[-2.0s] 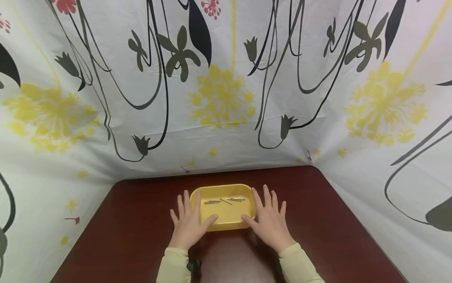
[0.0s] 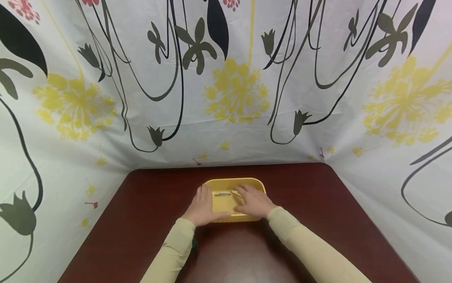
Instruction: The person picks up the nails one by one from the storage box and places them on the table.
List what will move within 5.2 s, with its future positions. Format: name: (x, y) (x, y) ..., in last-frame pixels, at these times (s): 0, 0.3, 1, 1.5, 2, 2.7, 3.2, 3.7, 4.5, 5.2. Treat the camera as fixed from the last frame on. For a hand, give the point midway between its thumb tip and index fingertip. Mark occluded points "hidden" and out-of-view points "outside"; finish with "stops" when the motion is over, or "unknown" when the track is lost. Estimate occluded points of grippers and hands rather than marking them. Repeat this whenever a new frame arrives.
right hand: (237, 198) (232, 200) (228, 207) (233, 203) (233, 201) (237, 199) (238, 198) (244, 196) (259, 197) (275, 199)

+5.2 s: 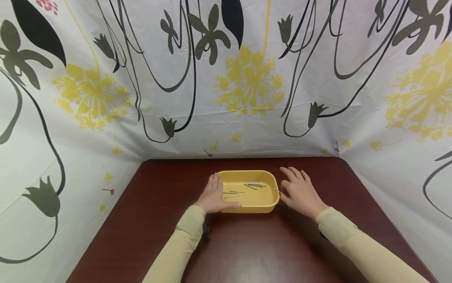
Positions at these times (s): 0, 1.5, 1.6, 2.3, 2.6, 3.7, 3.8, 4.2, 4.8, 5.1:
thin metal nail: (280, 192) (295, 211) (295, 211) (295, 212) (297, 212) (297, 212) (297, 212) hidden hidden hidden
right hand: (287, 193) (304, 216) (304, 214) (304, 213) (303, 207) (272, 187) (267, 190) (259, 195) (249, 196) (242, 197)

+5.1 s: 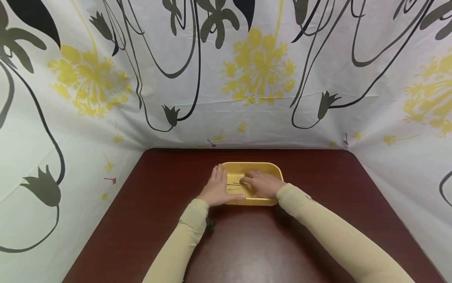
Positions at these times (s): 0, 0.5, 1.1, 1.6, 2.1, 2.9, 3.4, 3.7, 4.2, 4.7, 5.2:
right hand: (247, 190) (239, 189) (236, 189) (240, 185) (240, 184) (240, 183) (243, 183) (247, 184) (252, 183) (258, 181) (267, 180)

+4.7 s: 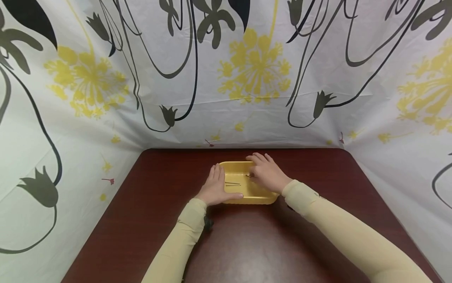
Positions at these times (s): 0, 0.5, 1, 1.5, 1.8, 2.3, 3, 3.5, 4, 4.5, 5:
right hand: (255, 180) (264, 179) (276, 184) (291, 194) (301, 201) (312, 210) (322, 220) (324, 223) (323, 224) (320, 220) (309, 199)

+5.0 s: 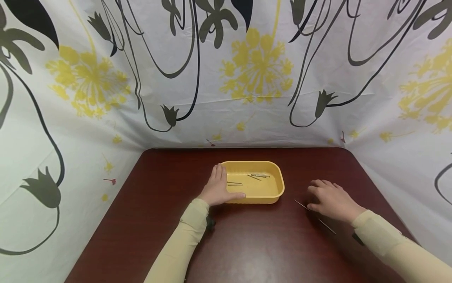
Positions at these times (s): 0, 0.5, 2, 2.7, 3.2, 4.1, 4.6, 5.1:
right hand: (311, 198) (299, 184) (250, 179) (241, 181) (241, 183) (239, 182) (241, 185) (241, 187)

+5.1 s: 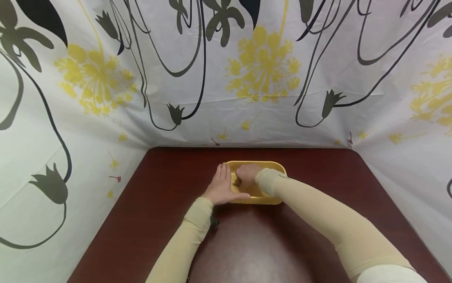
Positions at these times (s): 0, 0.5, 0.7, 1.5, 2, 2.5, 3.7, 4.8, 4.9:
thin metal nail: hidden hidden hidden hidden (258, 176) (269, 178) (313, 191) (324, 209) (324, 209)
right hand: (246, 187) (247, 182) (250, 183) (261, 184) (270, 183) (281, 181) (326, 196) (336, 213) (336, 214)

